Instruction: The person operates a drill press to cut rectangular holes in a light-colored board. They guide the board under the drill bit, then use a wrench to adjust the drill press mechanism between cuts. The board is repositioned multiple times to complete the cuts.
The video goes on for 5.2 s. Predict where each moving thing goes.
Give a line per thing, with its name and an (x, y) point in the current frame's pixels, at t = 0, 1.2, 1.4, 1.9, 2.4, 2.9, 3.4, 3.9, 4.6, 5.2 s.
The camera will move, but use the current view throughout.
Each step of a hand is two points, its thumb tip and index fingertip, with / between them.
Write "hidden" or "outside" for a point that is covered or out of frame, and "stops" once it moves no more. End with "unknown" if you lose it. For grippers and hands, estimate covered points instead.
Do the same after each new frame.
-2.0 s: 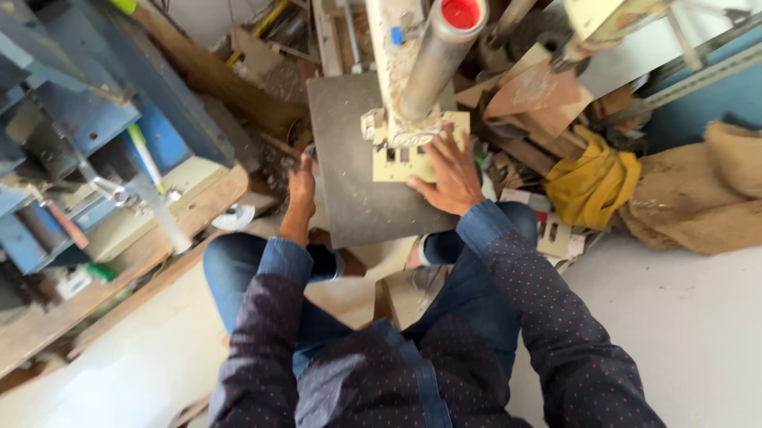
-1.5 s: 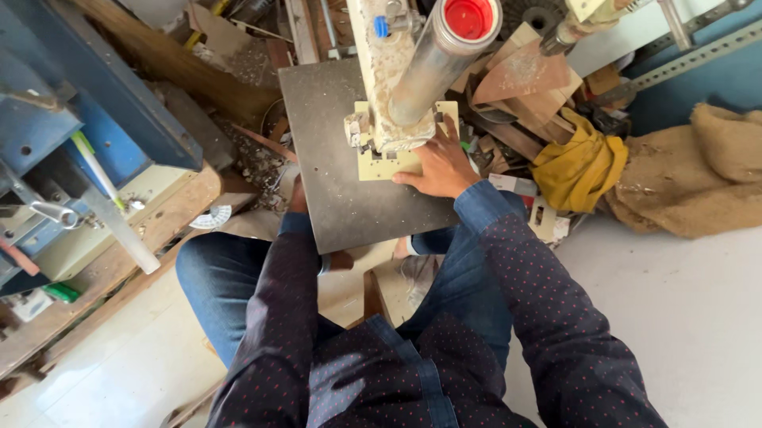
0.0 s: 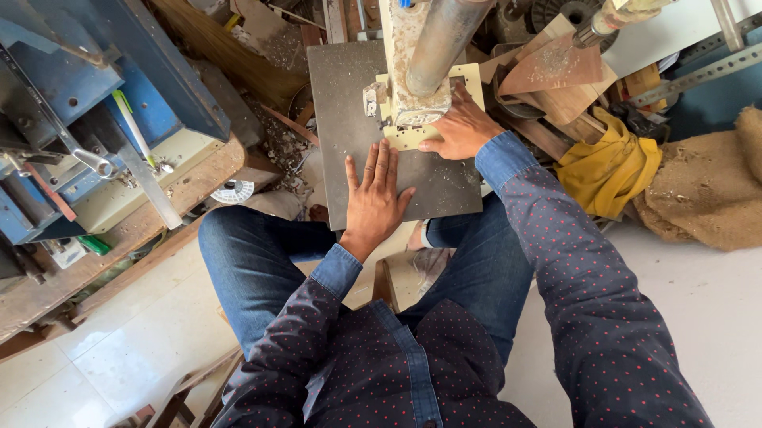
cream board with rectangular cutouts: (431, 109) (434, 110) (434, 115) (437, 122) (436, 133) (438, 136) (439, 148) (442, 180) (439, 170) (439, 167)
left hand: (413, 191)/(392, 149) (419, 189)/(388, 143) (421, 186)/(386, 142) (423, 180)/(382, 140) (428, 178)/(379, 140) (429, 178)/(377, 141) (431, 188)/(379, 151) (430, 218)/(380, 179) (426, 206)/(377, 167) (428, 203)/(377, 164)
right hand: (424, 150)/(410, 105) (419, 149)/(414, 112) (416, 150)/(413, 113) (409, 153)/(413, 115) (405, 155)/(415, 115) (410, 160)/(416, 120) (411, 170)/(420, 131) (413, 200)/(421, 160) (409, 190)/(416, 153) (410, 186)/(418, 152)

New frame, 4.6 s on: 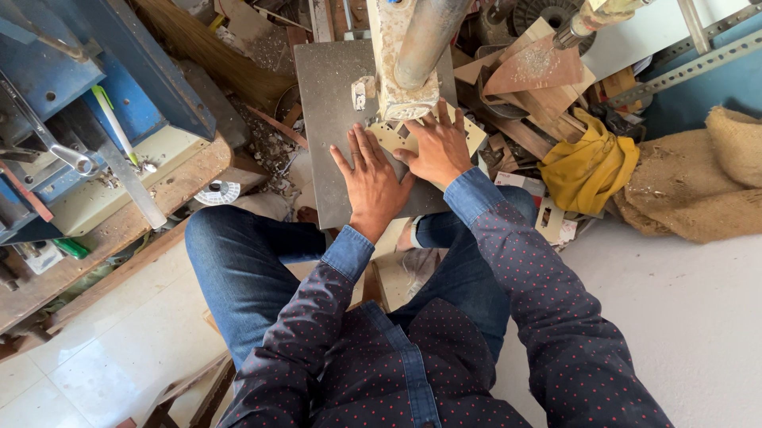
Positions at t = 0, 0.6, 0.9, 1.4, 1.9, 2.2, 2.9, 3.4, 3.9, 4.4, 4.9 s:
cream board with rectangular cutouts: (426, 134) (426, 132) (426, 132) (425, 142) (409, 178) (406, 173) (392, 168) (392, 163) (396, 163) stops
left hand: (414, 171)/(364, 132) (416, 169)/(365, 130) (416, 168)/(365, 129) (417, 176)/(364, 134) (378, 186)/(359, 122) (392, 226)/(368, 166) (375, 227)/(353, 165) stops
right hand: (396, 156)/(402, 119) (397, 154)/(405, 119) (398, 151)/(405, 117) (393, 159)/(404, 116) (396, 178)/(403, 129) (395, 173)/(389, 129) (381, 187)/(381, 124) (382, 183)/(381, 122) (385, 182)/(386, 127) stops

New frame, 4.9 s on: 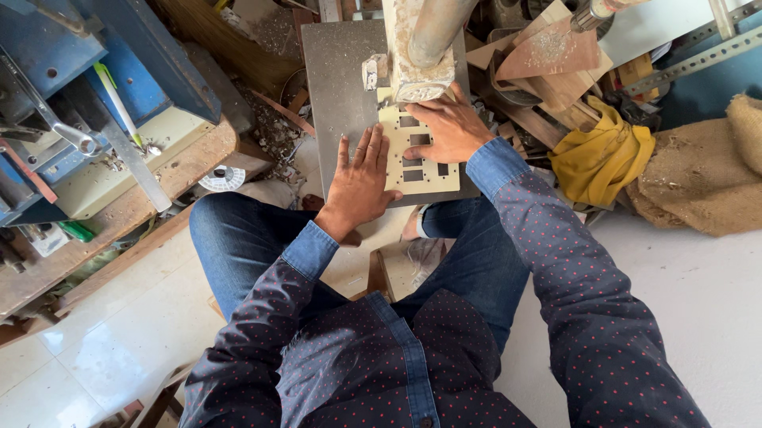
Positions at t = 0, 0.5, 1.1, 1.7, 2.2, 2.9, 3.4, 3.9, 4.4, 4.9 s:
cream board with rectangular cutouts: (418, 140) (420, 140) (420, 139) (423, 140) (424, 140) (425, 139) (425, 138) (426, 139) (432, 147) (436, 152)
right hand: (407, 159)/(411, 109) (409, 159)/(414, 110) (410, 159)/(413, 111) (412, 158)/(413, 110) (414, 158)/(413, 109) (415, 158)/(414, 108) (416, 157)/(411, 106) (415, 156)/(413, 103) (421, 154)/(424, 109) (427, 153)/(441, 112)

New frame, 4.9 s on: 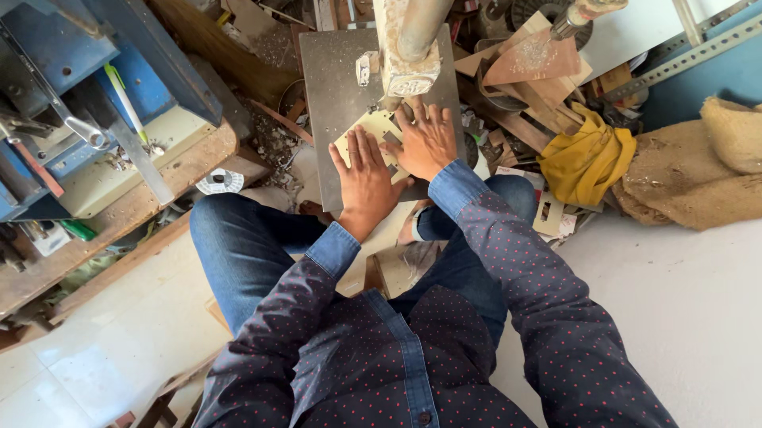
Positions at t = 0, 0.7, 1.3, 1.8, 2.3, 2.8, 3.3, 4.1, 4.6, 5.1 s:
cream board with rectangular cutouts: (393, 145) (382, 132) (376, 129) (369, 124) (371, 118) (360, 106) (347, 97) (348, 94) (348, 94) (363, 87)
left hand: (410, 187)/(369, 138) (403, 169)/(359, 123) (394, 169)/(353, 119) (364, 167)/(345, 104) (364, 159)/(350, 101) (392, 188)/(362, 142) (384, 182)/(351, 134) (387, 179)/(352, 131) (403, 183)/(364, 136) (399, 162)/(359, 122)
right hand: (384, 147)/(398, 102) (375, 134)/(392, 96) (376, 136)/(388, 91) (397, 161)/(392, 94) (398, 157)/(393, 95) (390, 150)/(390, 92) (379, 141)/(370, 92) (380, 138)/(378, 97) (380, 138)/(379, 97) (382, 133)/(388, 90)

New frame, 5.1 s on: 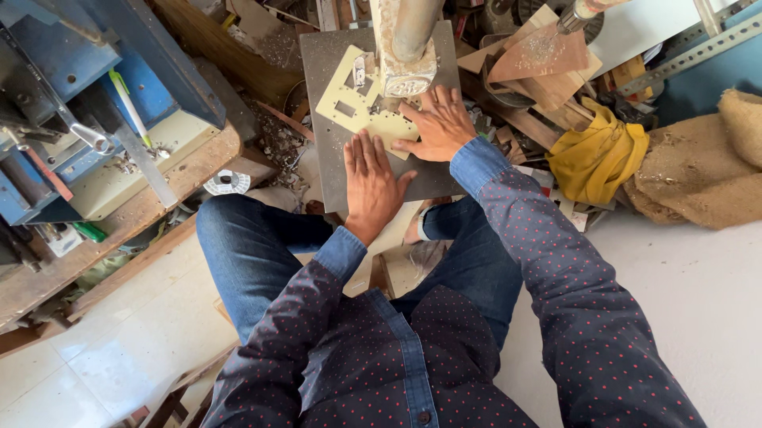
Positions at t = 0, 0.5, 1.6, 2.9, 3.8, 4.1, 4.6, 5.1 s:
cream board with rectangular cutouts: (379, 103) (380, 97) (379, 92) (396, 92) (394, 87) stops
left hand: (414, 175)/(375, 137) (403, 157)/(373, 128) (401, 151)/(373, 122) (397, 173)/(376, 141) (399, 166)/(375, 134) stops
right hand: (397, 147)/(402, 104) (402, 135)/(405, 103) (398, 130)/(404, 101) (399, 142)/(403, 99) (398, 135)/(403, 96) stops

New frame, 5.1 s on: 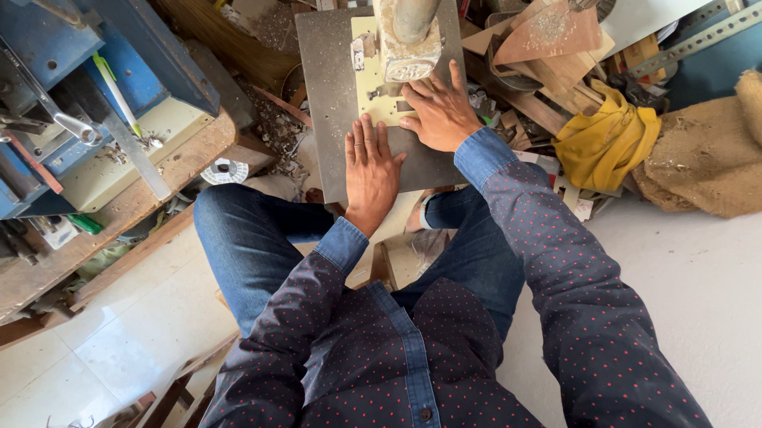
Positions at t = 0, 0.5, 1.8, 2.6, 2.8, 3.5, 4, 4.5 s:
cream board with rectangular cutouts: (392, 73) (391, 71) (391, 65) (393, 61) (393, 62) (394, 60) (413, 78) (421, 82)
left hand: (403, 155)/(378, 124) (403, 154)/(379, 122) (406, 149)/(379, 116) (407, 147)/(377, 113) (408, 146)/(378, 112) (408, 145)/(378, 110) (408, 144)/(371, 106) (416, 141)/(367, 97)
right hand: (401, 122)/(407, 88) (402, 121)/(408, 90) (402, 115)/(409, 88) (402, 113)/(410, 88) (401, 113)/(409, 88) (400, 111)/(410, 88) (401, 118)/(414, 79) (422, 121)/(418, 87)

